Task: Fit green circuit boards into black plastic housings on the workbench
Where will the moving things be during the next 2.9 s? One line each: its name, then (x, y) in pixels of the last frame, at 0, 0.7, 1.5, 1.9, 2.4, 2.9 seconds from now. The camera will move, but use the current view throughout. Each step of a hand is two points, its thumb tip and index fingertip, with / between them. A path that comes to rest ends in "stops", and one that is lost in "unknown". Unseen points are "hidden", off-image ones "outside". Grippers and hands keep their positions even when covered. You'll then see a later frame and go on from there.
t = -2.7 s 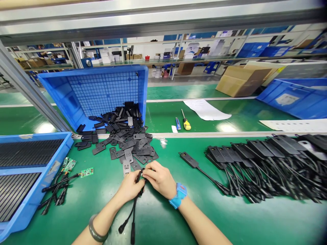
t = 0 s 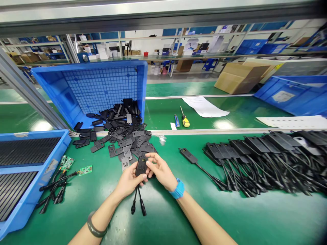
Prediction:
black plastic housing cover: (142, 165) (163, 155) (181, 155) stops
green circuit board with black cables: (85, 170) (85, 170) (79, 168) (153, 149) (143, 160) (138, 164)
black plastic housing base: (147, 170) (147, 170) (146, 173) (144, 170) (138, 161) (137, 164)
left hand: (149, 175)/(147, 164) (149, 179)/(146, 158) (61, 179)/(65, 175) (137, 173)/(143, 161) (141, 167)/(139, 156) (138, 163)/(139, 154)
right hand: (147, 162)/(145, 157) (163, 161)/(161, 149) (149, 167)/(145, 164) (157, 158)/(149, 156) (152, 164)/(150, 159) (147, 169)/(141, 163)

